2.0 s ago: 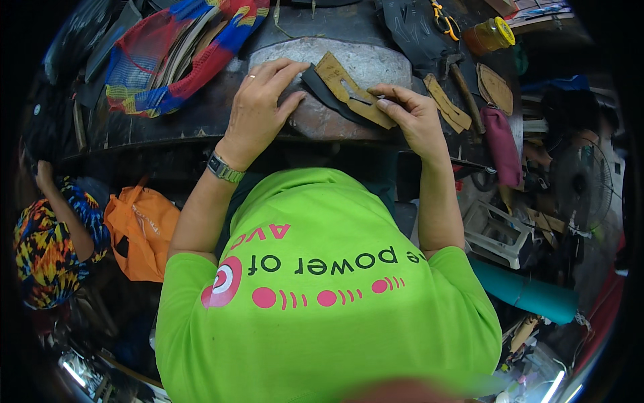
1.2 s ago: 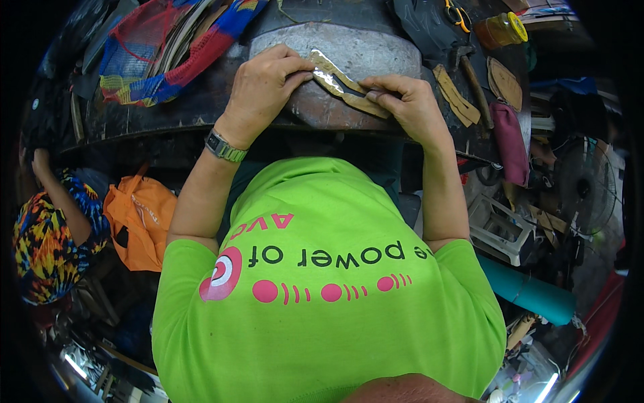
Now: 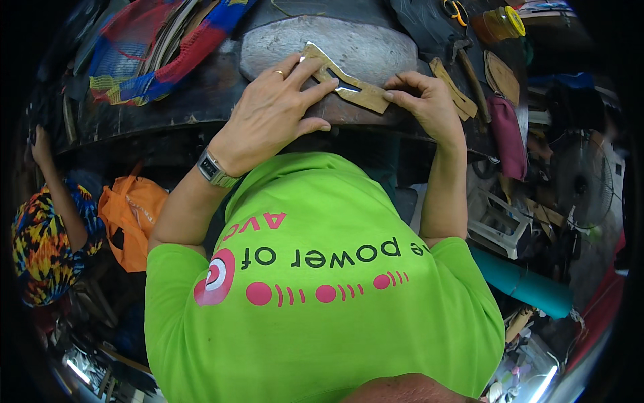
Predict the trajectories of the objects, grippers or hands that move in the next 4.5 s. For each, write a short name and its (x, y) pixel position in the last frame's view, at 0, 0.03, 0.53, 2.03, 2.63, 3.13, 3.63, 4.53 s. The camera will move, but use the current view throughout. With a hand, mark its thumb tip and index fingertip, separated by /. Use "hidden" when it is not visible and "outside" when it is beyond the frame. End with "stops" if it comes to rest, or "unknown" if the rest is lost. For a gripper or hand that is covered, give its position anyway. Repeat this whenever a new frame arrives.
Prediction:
tan slotted cardboard template, angled: (344, 83) (346, 84) (343, 83) (344, 81) (344, 82) (331, 76) (341, 80) (338, 79)
thin marking pen: hidden hidden hidden hidden (405, 74) (354, 69) (382, 83) (366, 81)
left hand: (321, 122)/(334, 79) (320, 123)/(334, 80) (323, 135)/(352, 93) (315, 134)/(352, 96) (315, 133)/(354, 97) (319, 129)/(354, 98) stops
right hand: (383, 93)/(383, 84) (385, 95)/(386, 86) (381, 105)/(386, 86) (379, 113)/(387, 91) (411, 66)/(394, 55) (358, 72)/(354, 64) (383, 82)/(383, 75) (371, 82)/(363, 75)

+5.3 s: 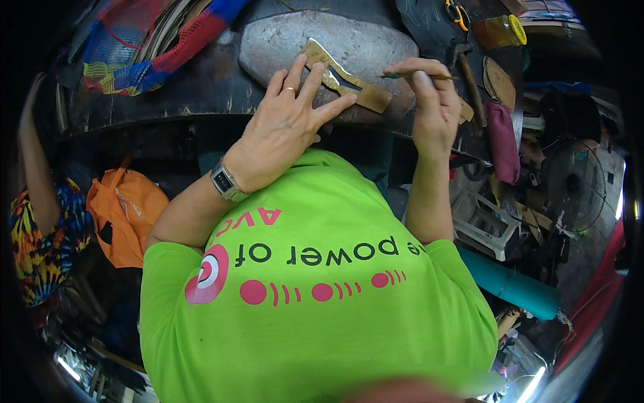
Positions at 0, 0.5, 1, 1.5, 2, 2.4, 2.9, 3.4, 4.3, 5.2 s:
tan slotted cardboard template, angled: (344, 81) (344, 84) (406, 18) (434, 36) (436, 37) (432, 34) (334, 71) stops
black leather piece, angled: (345, 83) (353, 92) (413, 23) (407, 13) (407, 13) (407, 13) hidden hidden hidden hidden
black leather piece, angled: hidden hidden hidden outside outside (343, 73) (321, 80) (333, 76) stops
thin marking pen: (415, 76) (376, 79) (456, 43) (462, 61) hidden hidden hidden hidden (363, 72) (378, 81)
left hand: (315, 132)/(354, 95) (319, 130)/(349, 78) (334, 3)/outside outside outside (323, 87)/(333, 77) (294, 62)/(302, 39) (296, 56)/(298, 44) (310, 110)/(333, 76) (303, 125)/(343, 88)
right hand: (416, 73)/(404, 68) (366, 105)/(370, 86) (422, 38)/(433, 34) (446, 58)/(446, 55) (448, 63)/(450, 58) (444, 58)/(445, 54) (363, 83)/(360, 69) (360, 83)/(355, 69) (355, 83)/(357, 70) (376, 94)/(376, 81)

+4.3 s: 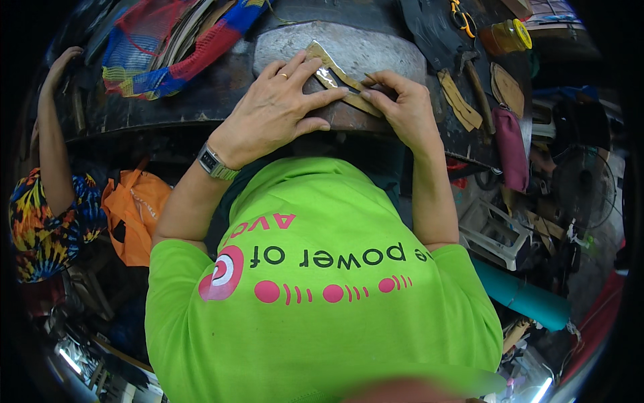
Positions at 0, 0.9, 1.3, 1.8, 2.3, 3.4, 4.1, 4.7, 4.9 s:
tan slotted cardboard template, angled: (342, 83) (340, 82) (342, 82) (342, 82) (344, 82) (334, 73) (332, 73) (337, 77) (340, 79)
thin marking pen: (372, 81) (387, 90) (392, 94) (391, 94) (390, 94) (367, 79) (361, 69) (371, 86) (379, 91)
left hand: (321, 118)/(343, 85) (315, 133)/(352, 97) (313, 126)/(352, 94) (316, 129)/(352, 94) (311, 128)/(353, 95) (302, 135)/(351, 95) (305, 139)/(350, 97) (303, 135)/(352, 95) (301, 134)/(352, 95)
right hand: (364, 92)/(366, 79) (386, 103)/(385, 90) (389, 108)/(386, 91) (388, 112)/(385, 92) (393, 96)/(388, 84) (359, 79)/(357, 72) (358, 73)/(355, 64) (366, 91)/(359, 83) (376, 91)/(373, 84)

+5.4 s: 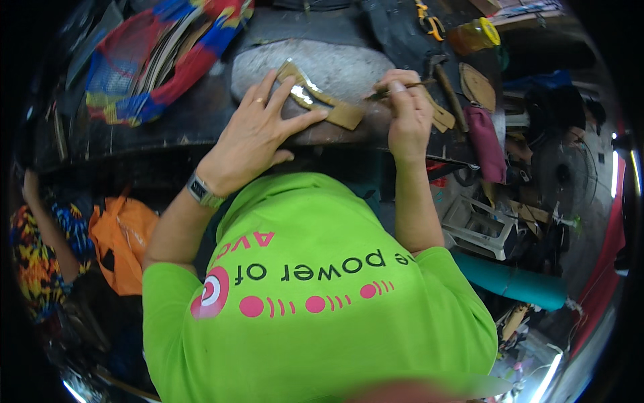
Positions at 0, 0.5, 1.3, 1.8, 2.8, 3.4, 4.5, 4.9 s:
tan slotted cardboard template, angled: (317, 98) (319, 90) (317, 87) (340, 53) (463, 65) (450, 81) (432, 92) (430, 92)
black leather piece, angled: (318, 101) (322, 112) (308, 104) (330, 60) hidden hidden hidden hidden
left hand: (284, 152)/(327, 109) (287, 150)/(311, 94) (308, 144)/(305, 89) (296, 128)/(296, 85) (295, 98)/(297, 78) (294, 97)/(297, 79) (371, 154)/(393, 130) (407, 141)/(421, 109)
right hand: (395, 80)/(379, 76) (348, 115)/(352, 96) (333, 118)/(338, 92) (355, 85)/(362, 72) (460, 81)/(467, 74) (454, 92)/(455, 87) (425, 108)/(436, 99) (425, 109)/(437, 98)

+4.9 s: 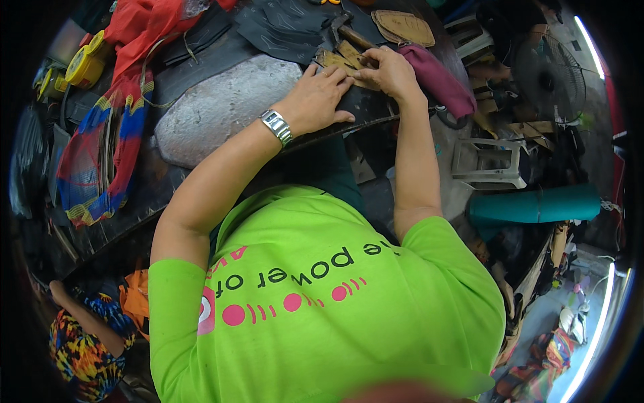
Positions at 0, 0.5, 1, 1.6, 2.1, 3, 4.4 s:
tan slotted cardboard template, curved: (339, 66) (342, 70) (338, 77) hidden hidden (336, 79) (333, 87)
left hand: (350, 117)/(350, 79) (354, 120)/(351, 79) (345, 132)/(350, 83) (335, 139)/(346, 85) (335, 138)/(347, 84) (334, 134)/(351, 84) (224, 54)/(224, 41)
right hand: (358, 76)/(366, 60) (358, 73)/(368, 62) (360, 83)/(365, 71) (399, 245)/(395, 256) (375, 237)/(358, 254) (399, 224)/(381, 238) (358, 101)/(361, 83)

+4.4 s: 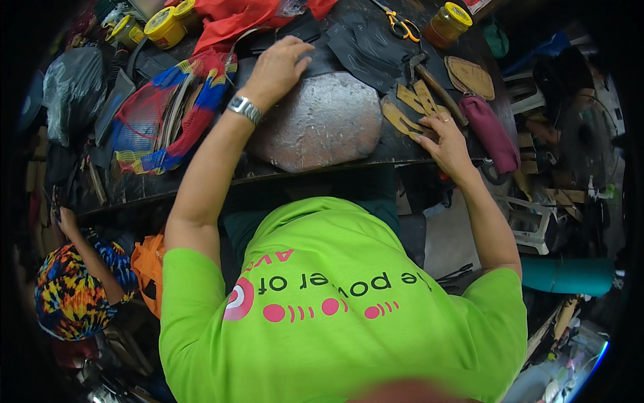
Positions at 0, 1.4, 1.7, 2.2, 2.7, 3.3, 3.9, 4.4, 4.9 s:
tan slotted cardboard template, curved: (401, 120) (411, 113) (412, 112) (412, 110) (412, 110) (411, 110) (412, 110) (344, 100) (301, 130)
curved black leather strip: hidden (312, 51) (313, 62) (301, 62) (301, 80) (376, 72) (359, 74) stops
curved black leather strip: hidden hidden hidden hidden (305, 65) (300, 72) (294, 79) (311, 134) (303, 141)
left hand: (309, 60)/(311, 49) (295, 55)/(297, 44) (296, 72)/(291, 61) (291, 80)/(287, 61) (288, 84)/(288, 75) (353, 65)/(354, 57) (271, 106)/(272, 96) (279, 145)/(278, 133) (273, 139)/(271, 133)
right hand: (418, 138)/(425, 122) (425, 129)/(425, 117) (425, 130)/(426, 118) (425, 130)/(427, 118) (426, 130)/(427, 117) (424, 130)/(424, 119) (427, 128)/(428, 118) (368, 109)/(358, 90) (325, 126)/(312, 118)

